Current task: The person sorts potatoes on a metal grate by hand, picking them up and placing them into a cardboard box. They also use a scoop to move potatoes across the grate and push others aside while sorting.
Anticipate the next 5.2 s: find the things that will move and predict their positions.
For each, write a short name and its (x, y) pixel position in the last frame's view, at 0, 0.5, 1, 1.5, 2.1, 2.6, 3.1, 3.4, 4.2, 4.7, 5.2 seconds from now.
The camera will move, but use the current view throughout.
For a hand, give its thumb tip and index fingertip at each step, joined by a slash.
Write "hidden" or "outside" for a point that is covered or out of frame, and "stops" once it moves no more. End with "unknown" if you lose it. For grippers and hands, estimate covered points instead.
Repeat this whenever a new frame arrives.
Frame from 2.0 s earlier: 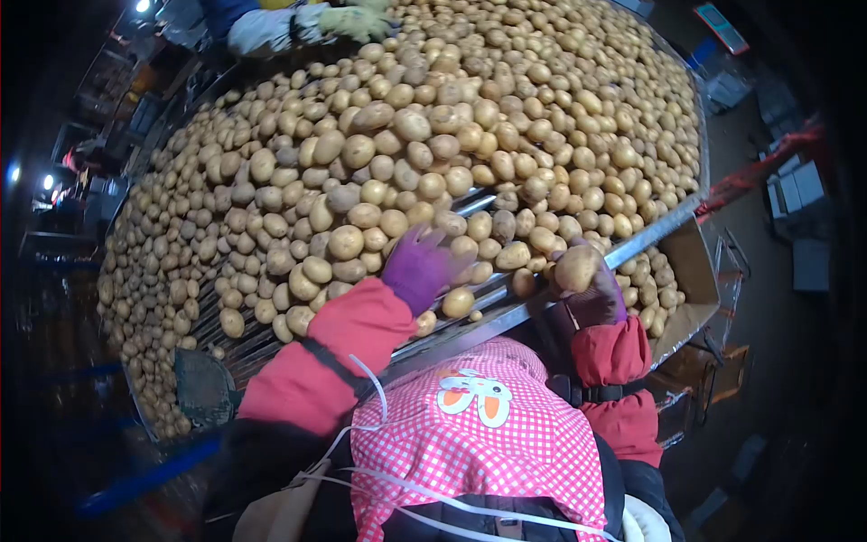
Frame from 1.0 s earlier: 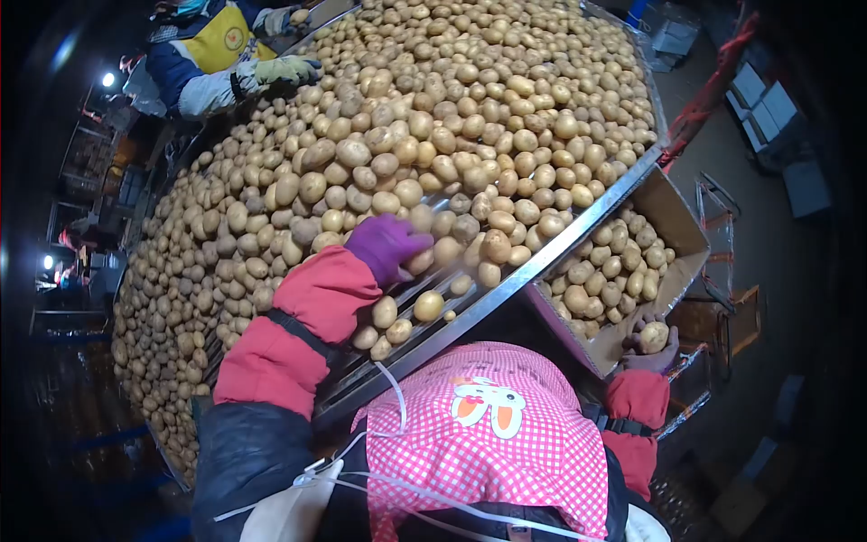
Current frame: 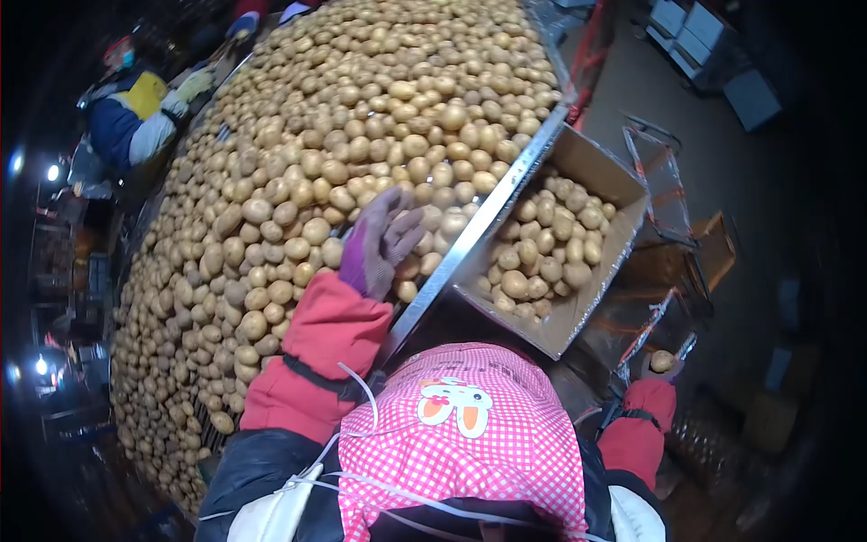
round yellow potato: hidden hidden hidden (334, 301) (416, 278) (625, 306) hidden hidden hidden hidden hidden
left hand: (377, 210)/(391, 194) (233, 343)/(214, 330) (295, 343)/(265, 318) (283, 359)/(258, 337) (358, 328)/(352, 297) (362, 285)/(346, 240) (245, 318)/(223, 300) (249, 340)/(227, 324) (258, 315)/(232, 288) stops
right hand: (677, 355)/(668, 347) (368, 263)/(351, 239) (330, 265)/(304, 249) (347, 326)/(328, 298) (422, 248)/(406, 252) (630, 286)/(618, 286) (507, 246)/(505, 225) (341, 286)/(340, 269) (362, 252)/(338, 223) (319, 165)/(309, 146) (450, 168)/(450, 160)

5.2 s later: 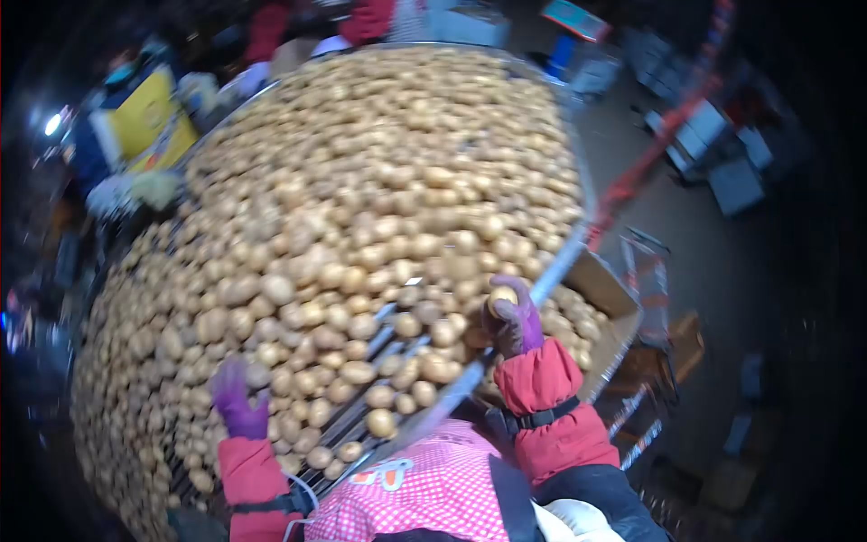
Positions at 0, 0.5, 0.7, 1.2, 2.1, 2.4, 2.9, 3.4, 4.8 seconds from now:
left hand: (262, 390)/(241, 360) (264, 375)/(244, 352) (260, 374)/(243, 352) (262, 373)/(239, 352) (248, 361)/(234, 344) (245, 366)/(231, 345) (252, 368)/(236, 354) (248, 363)/(230, 345) (243, 359)/(225, 344)
right hand: (501, 301)/(495, 286) (698, 336)/(686, 328) (609, 298)/(604, 284) (467, 200)/(468, 189) (586, 512)/(594, 502) (600, 499)/(606, 495) (518, 271)/(515, 241) (444, 188)/(443, 174) (335, 195)/(330, 182)

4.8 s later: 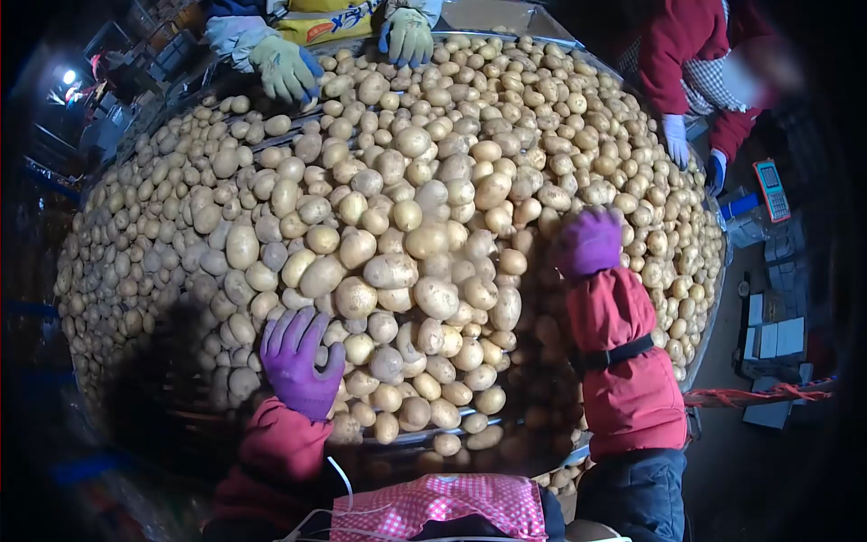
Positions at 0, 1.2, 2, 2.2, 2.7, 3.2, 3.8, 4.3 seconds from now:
pair of yellow potatoes: hidden (571, 421) outside outside hidden hidden hidden hidden
pale round potato: hidden hidden hidden hidden hidden (496, 381) (575, 498) (565, 536)
blemished yellow potato: hidden hidden hidden hidden hidden hidden (480, 326) (592, 514)
left hand: (337, 344)/(325, 316) (391, 362)/(407, 337) (601, 499)/(615, 472) (578, 482)/(599, 456) (383, 437)/(374, 412) (342, 398)/(326, 366) (497, 352)/(503, 308) (555, 518)/(575, 488)
right hand: (550, 235)/(554, 218) (578, 432)/(581, 361) outside outside (525, 455)/(532, 435) (504, 386)/(505, 357) (598, 494)/(584, 479) (596, 528)/(586, 507)

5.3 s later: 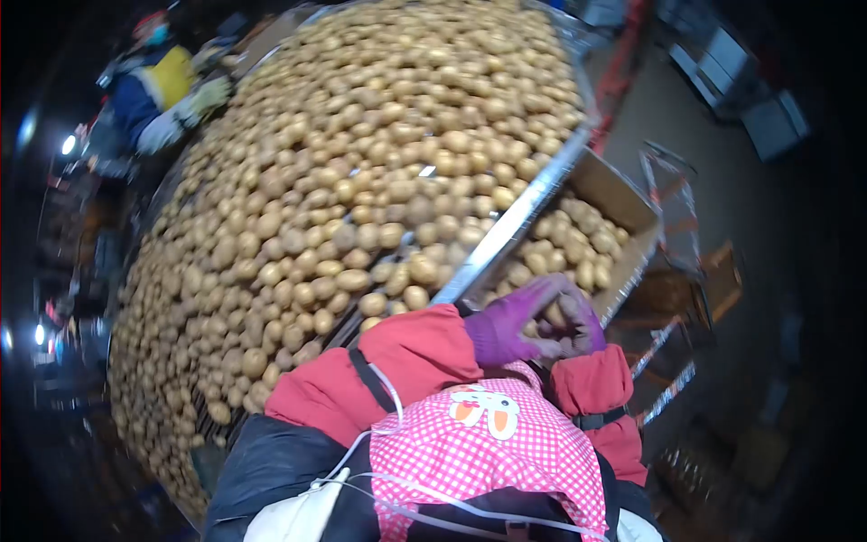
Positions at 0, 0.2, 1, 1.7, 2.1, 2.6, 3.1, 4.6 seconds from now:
tan potato: hidden hidden hidden (367, 125) (462, 147) (590, 215) hidden hidden
left hand: (545, 340)/(557, 271) (421, 307)/(414, 256) (269, 314)/(247, 293) (270, 310)/(247, 290) (272, 312)/(249, 292) (273, 312)/(252, 296) (272, 309)/(250, 294) (274, 216)/(268, 188)
right hand: (586, 295)/(567, 280) (576, 249)/(575, 233) (357, 114)/(351, 97) (364, 112)/(359, 121) (466, 127)/(454, 135) (631, 216)/(605, 199) (385, 229)/(373, 204) (320, 211)/(317, 197)

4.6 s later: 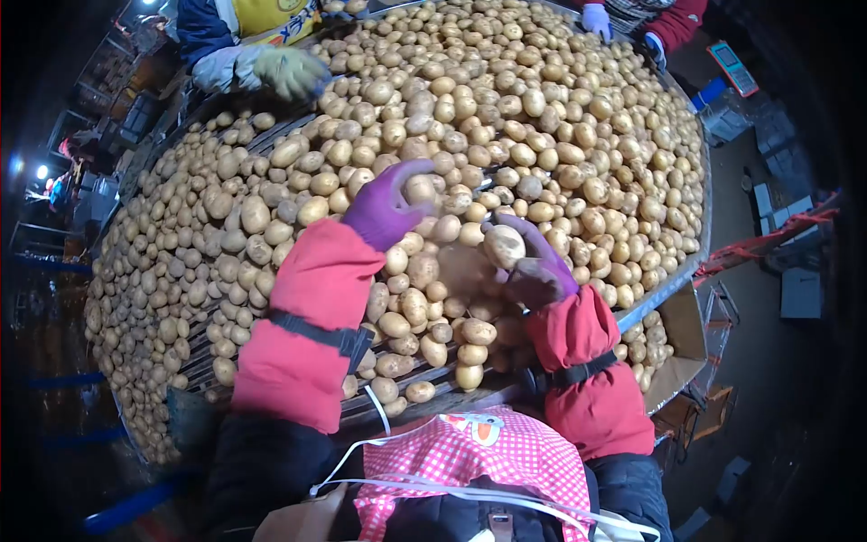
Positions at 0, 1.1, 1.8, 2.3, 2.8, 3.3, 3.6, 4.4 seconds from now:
oval tan potato: hidden hidden hidden (577, 296) (653, 447) hidden hidden hidden
large round potato: hidden hidden (431, 241) (469, 229) (630, 376) hidden hidden hidden
left hand: (432, 213)/(432, 171) (404, 346)/(394, 304) (410, 282)/(405, 244) (476, 250)/(476, 200) (635, 400)/(640, 357) (524, 329)/(510, 282) (331, 337)/(309, 302) (401, 349)/(363, 298)
right hand: (523, 260)/(499, 224) (530, 367)/(533, 338) (489, 268)/(477, 228) (613, 286)/(580, 260) (672, 440)/(662, 432) (668, 409)/(671, 396) (618, 332)/(637, 307) (452, 271)/(463, 240)

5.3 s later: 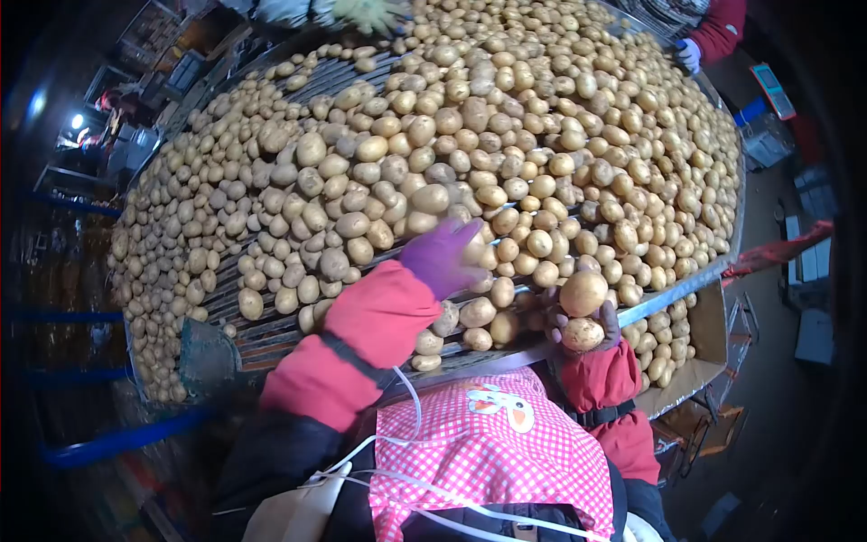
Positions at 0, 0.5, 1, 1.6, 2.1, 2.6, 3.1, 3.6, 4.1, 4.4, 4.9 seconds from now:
pair of yellow potatoes: (583, 312) (661, 426) (660, 481) (671, 469) hidden hidden hidden hidden hidden hidden hidden
large oval potato: (473, 252) (621, 313) (668, 367) hidden hidden hidden hidden hidden hidden hidden hidden
oval tan potato: hidden hidden hidden hidden hidden hidden hidden (545, 255) (692, 406) hidden hidden
left hand: (474, 269)/(470, 217) (635, 300)/(640, 287) (688, 343)/(677, 351) (633, 350)/(630, 341) (318, 220)/(304, 196) (433, 267)/(421, 222) (464, 238)/(466, 198) (368, 288)/(359, 256) (483, 242)/(488, 218) (493, 239)/(492, 217) (414, 370)/(423, 343)
right hand: (608, 293)/(572, 270) (678, 438)/(682, 398) (670, 492)/(671, 478) (677, 469)/(669, 448) (457, 216)/(452, 197) (557, 222)/(557, 209) (664, 340)/(674, 323) (551, 241)/(540, 226) (708, 408)/(704, 395) (742, 414)/(741, 398) (619, 255)/(611, 214)

